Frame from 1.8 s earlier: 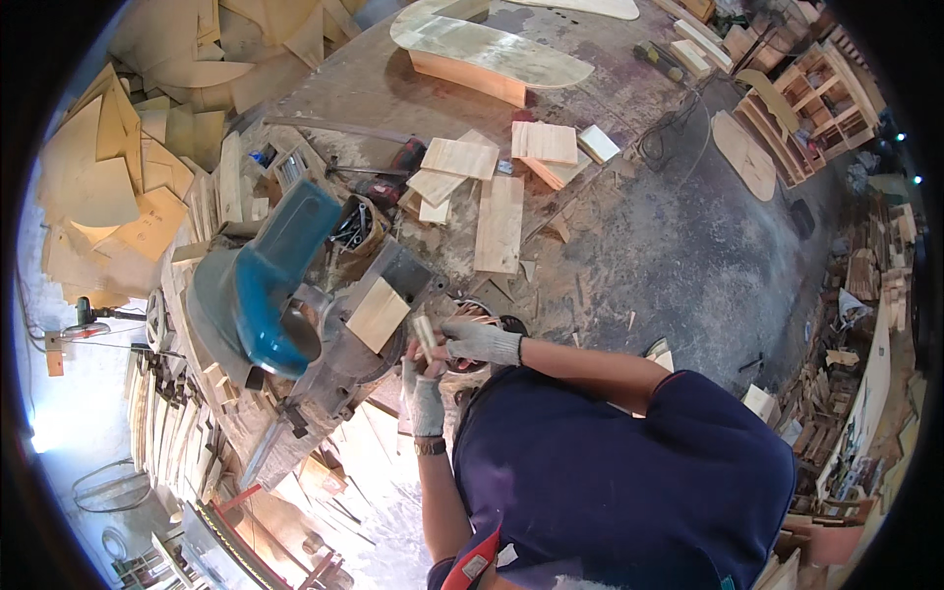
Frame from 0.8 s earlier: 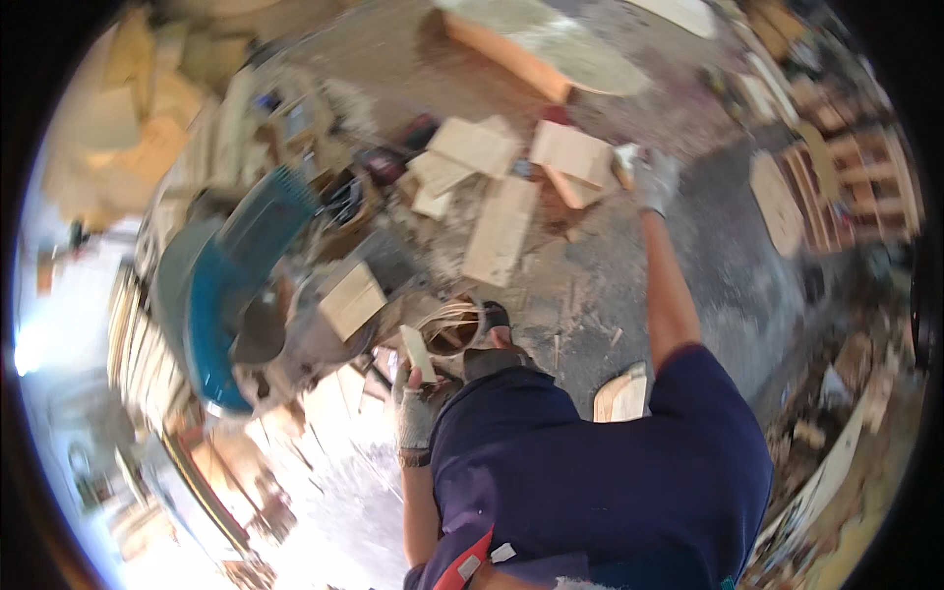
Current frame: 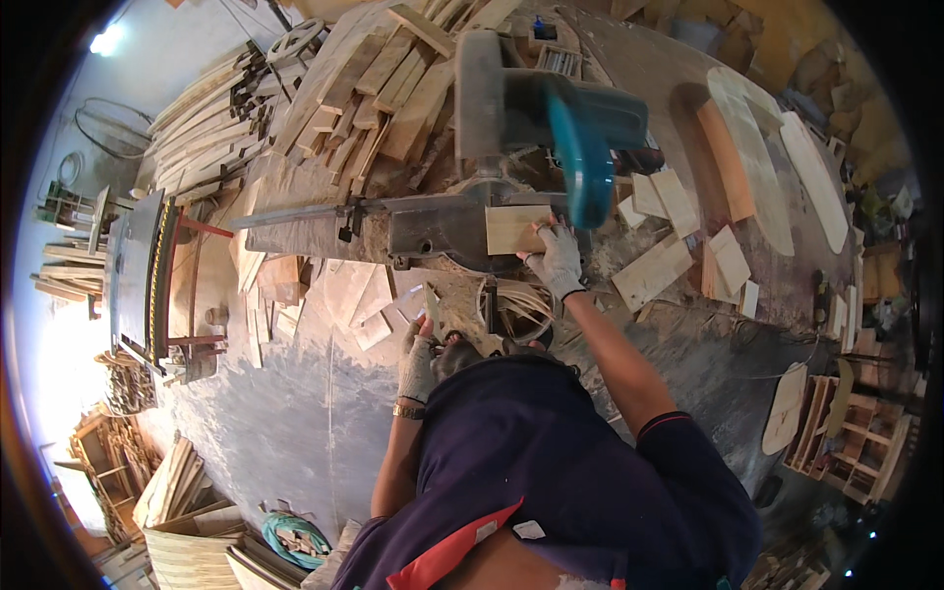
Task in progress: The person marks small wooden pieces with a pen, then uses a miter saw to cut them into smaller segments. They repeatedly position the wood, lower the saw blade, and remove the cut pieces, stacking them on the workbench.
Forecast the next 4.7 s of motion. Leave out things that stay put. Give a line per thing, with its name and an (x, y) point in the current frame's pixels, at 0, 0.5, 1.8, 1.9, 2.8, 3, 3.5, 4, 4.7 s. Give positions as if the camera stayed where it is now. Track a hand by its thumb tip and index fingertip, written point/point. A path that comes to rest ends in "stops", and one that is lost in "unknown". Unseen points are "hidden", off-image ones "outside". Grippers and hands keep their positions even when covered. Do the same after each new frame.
teal miter saw head: (543, 125) (543, 125) (543, 125) (543, 125) (543, 125) (543, 125) (543, 125) (526, 142) (547, 197)
small wooden template piece: (432, 307) (424, 295) (478, 230) (482, 231) (481, 226) (480, 226) (474, 225) (485, 224) (488, 226)
pale rectangular wooden board: (518, 229) (521, 228) (503, 225) (506, 225) (503, 226) (507, 226) (494, 226) stops
left hand: (425, 318)/(435, 314) (420, 311)/(429, 305) (483, 258)/(461, 236) (480, 263)/(464, 238) (470, 253)/(466, 248) (470, 253)/(466, 247) (465, 251)/(461, 238) (477, 250)/(472, 238) (481, 252)/(476, 241)
right hand: (521, 258)/(536, 225) (528, 258)/(546, 225) (506, 253)/(514, 227) (504, 254)/(513, 224) (501, 253)/(512, 221) (514, 262)/(526, 230) (640, 159)/(634, 139) (572, 162)/(610, 131) (555, 292)/(584, 272)

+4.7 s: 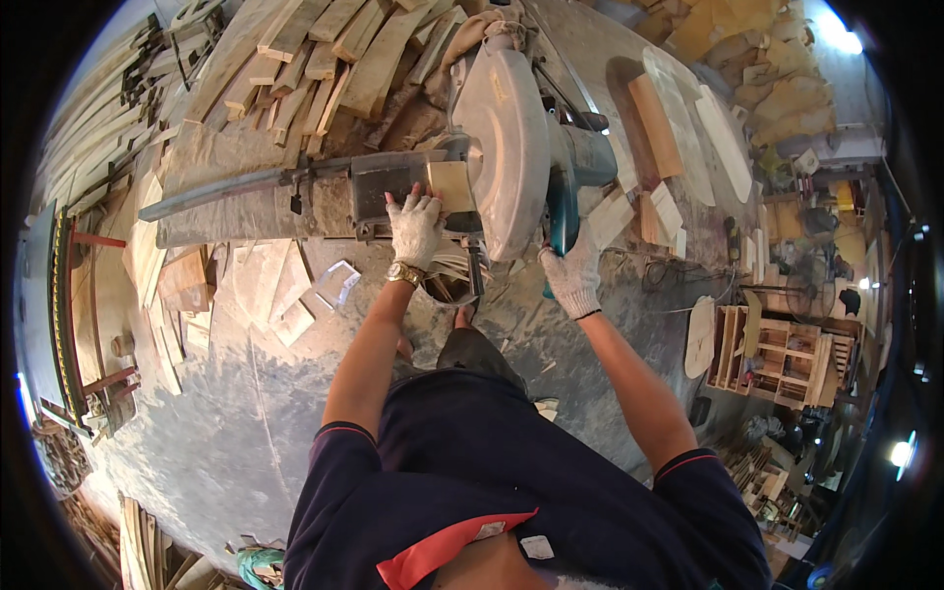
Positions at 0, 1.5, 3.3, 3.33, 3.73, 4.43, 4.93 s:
teal miter saw head: (528, 155) (501, 158) (579, 84) stops
small wooden template piece: (448, 186) hidden (579, 231) (577, 231) (542, 242) (538, 244) (525, 239)
pale rectangular wooden board: (468, 186) hidden (591, 247) (595, 251) (683, 238) stops
angular wooden scrap: hidden (601, 159) (601, 159) (601, 159) (601, 159) (593, 152) (618, 180)
left hand: (441, 214)/(435, 203) (411, 212)/(407, 207) (581, 248)/(561, 225) (579, 248)/(561, 228) (546, 250)/(531, 242) (544, 257)/(525, 247) (531, 252)/(514, 244)
right hand: (541, 246)/(563, 225) (514, 247)/(542, 215) (598, 250)/(574, 239) (605, 252)/(581, 241) (679, 242)/(680, 244) (553, 181)/(567, 154) (622, 181)/(615, 179)

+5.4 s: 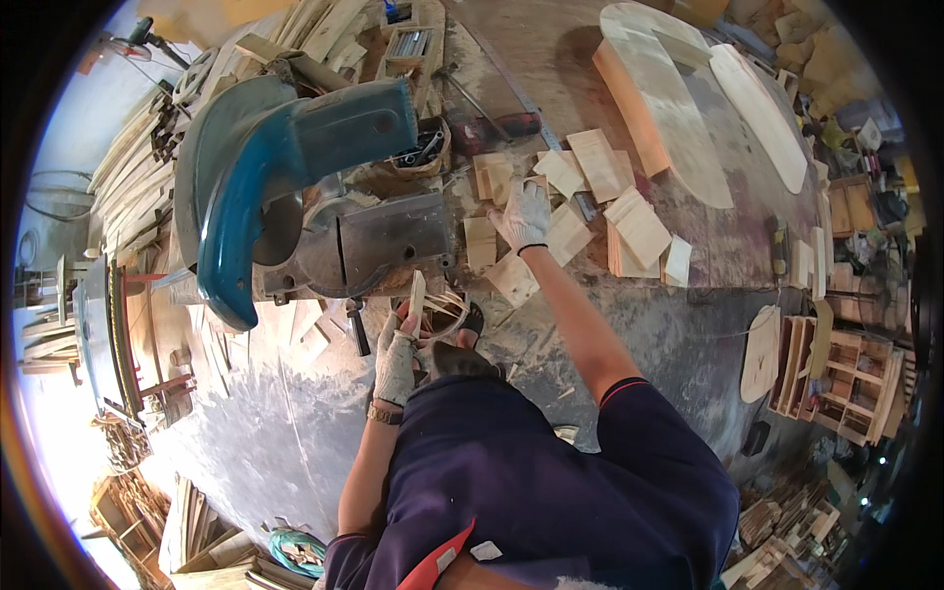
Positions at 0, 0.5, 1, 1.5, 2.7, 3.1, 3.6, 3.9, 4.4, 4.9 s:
small wooden template piece: (416, 302) (399, 306) (409, 279) (418, 281) (336, 294) (345, 250) (351, 246) (348, 245) (340, 252) (337, 268)
small tan wooden rectangle: (501, 183) (493, 175) (427, 266) (412, 292) (307, 309) hidden hidden hidden hidden hidden
left hand: (409, 316)/(410, 302) (407, 325)/(400, 301) (430, 302)/(388, 277) (424, 327)/(399, 282) (318, 310)/(315, 287) (345, 287)/(336, 263) (349, 276)/(346, 259) (346, 275)/(341, 263) (339, 285)/(333, 264) (326, 292)/(322, 276)
right hand: (498, 206)/(521, 181) (496, 188)/(518, 171) (456, 256)/(448, 256) (448, 274)/(432, 281) (348, 301)/(352, 280) (359, 269)/(367, 245) (364, 273)/(370, 255) (361, 272)/(370, 256) (360, 277)/(365, 270) (376, 285)/(372, 265)

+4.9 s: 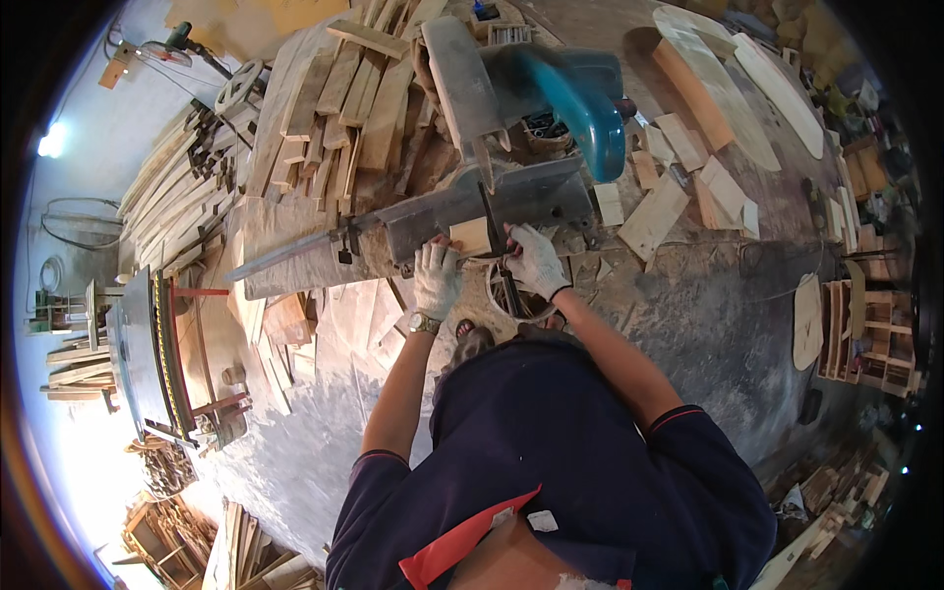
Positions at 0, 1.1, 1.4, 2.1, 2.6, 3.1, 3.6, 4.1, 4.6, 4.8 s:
small wooden template piece: (469, 237) (469, 232) (468, 237) (472, 230) (471, 215) (465, 216) (470, 216) stops
left hand: (457, 263)/(453, 246) (448, 244)/(458, 240) (441, 243)/(450, 236) (464, 250)/(456, 237) (465, 243)/(452, 225) (463, 248)/(460, 232) (468, 246)/(461, 236) (474, 244)/(468, 233) stops
right hand: (510, 253)/(505, 233) (493, 240)/(490, 238) (491, 253)/(491, 246) (489, 244)/(486, 248) (487, 229)/(487, 227) (488, 242)/(491, 225) (496, 240)/(494, 227) (501, 235)/(499, 224) (502, 238)/(500, 220) (517, 214)/(524, 204)

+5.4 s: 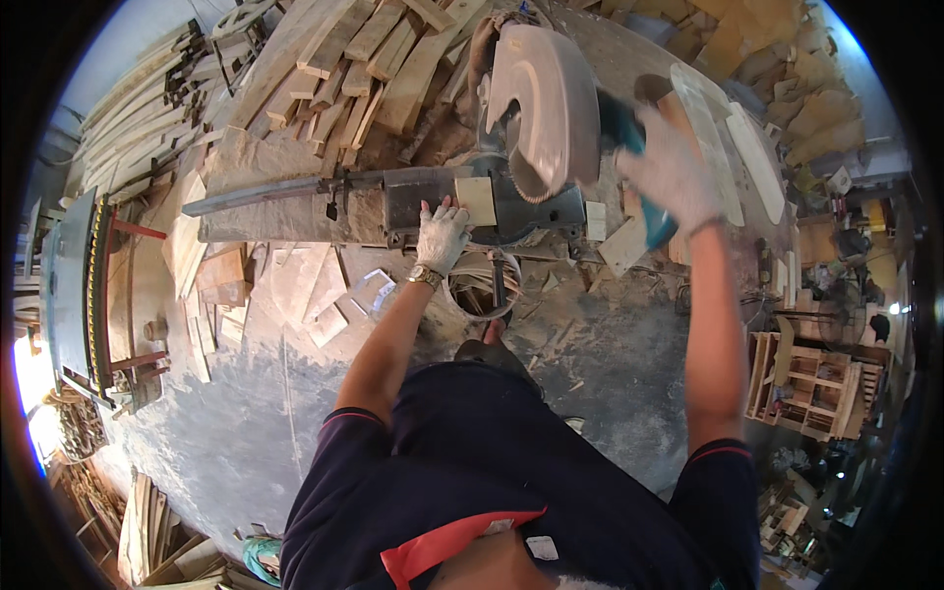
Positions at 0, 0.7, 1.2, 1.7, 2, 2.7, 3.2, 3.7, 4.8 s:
teal miter saw head: (575, 125) (560, 170) (561, 173) (556, 177) (554, 181) (585, 118) (580, 93) stops
small wooden template piece: (475, 201) (480, 203) (483, 204) (482, 206) (481, 206) (457, 202) (507, 244) (688, 345) (692, 266)
small tan wooden rectangle: hidden hidden hidden hidden hidden hidden (510, 247) (688, 349) hidden
left hand: (467, 229)/(462, 215) (473, 230)/(467, 218) (475, 234)/(472, 219) (473, 236)/(471, 221) (473, 237)/(470, 223) (452, 229)/(440, 207) (511, 268)/(491, 244) (686, 354)/(683, 333) (686, 246)/(675, 251)
right hand: (617, 153)/(635, 130) (576, 265)/(598, 247) (568, 268)/(595, 248) (562, 273)/(588, 256) (560, 278)/(583, 260) (616, 119)/(617, 132) (635, 378)/(624, 376) (691, 350)/(678, 343) (704, 251)/(689, 261)

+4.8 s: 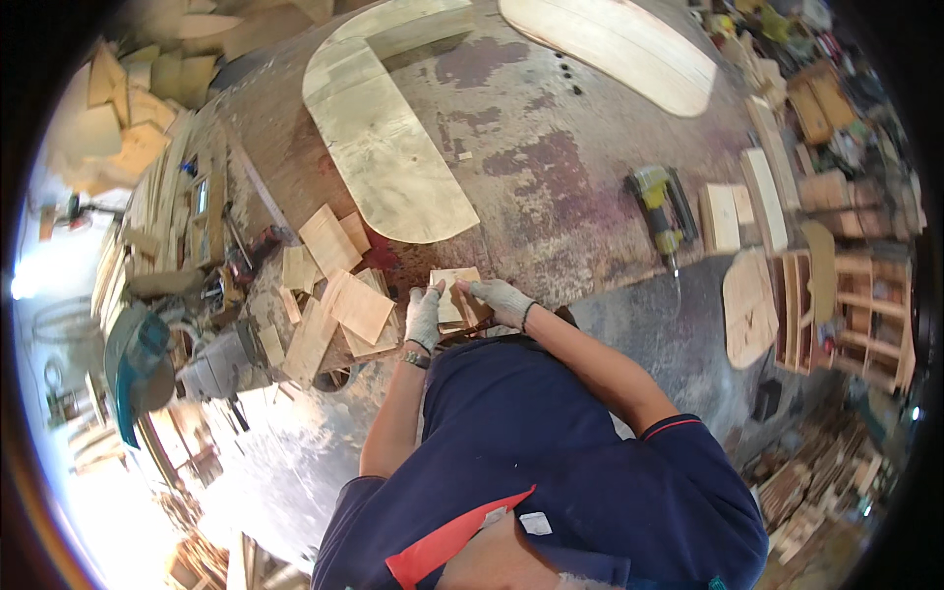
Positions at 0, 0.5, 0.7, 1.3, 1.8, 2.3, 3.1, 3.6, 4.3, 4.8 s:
small wooden template piece: (463, 302) (552, 225) (554, 213) (534, 227) (491, 230) (494, 258) (477, 270) (478, 272) (482, 270) (490, 263)
stack of small wooden rectangles: (453, 295) (569, 223) (580, 207) (558, 224) (592, 214) (592, 205) (594, 216) stops
left hand: (439, 281)/(437, 288) (575, 252)/(537, 216) (570, 235)/(547, 198) (534, 246)/(518, 221) (505, 258)/(488, 243) (519, 273)/(507, 261) (452, 270)/(463, 265) (452, 273)/(463, 269) (455, 278)/(466, 280) (484, 271)/(459, 254)
right hand: (460, 280)/(463, 294) (571, 237)/(527, 222) (608, 210)/(521, 197) (573, 219)/(517, 218) (586, 221)/(606, 202) (582, 226)/(591, 206) (501, 265)/(513, 267) (512, 273)/(530, 269) (513, 274)/(516, 277) (511, 259)/(506, 248)

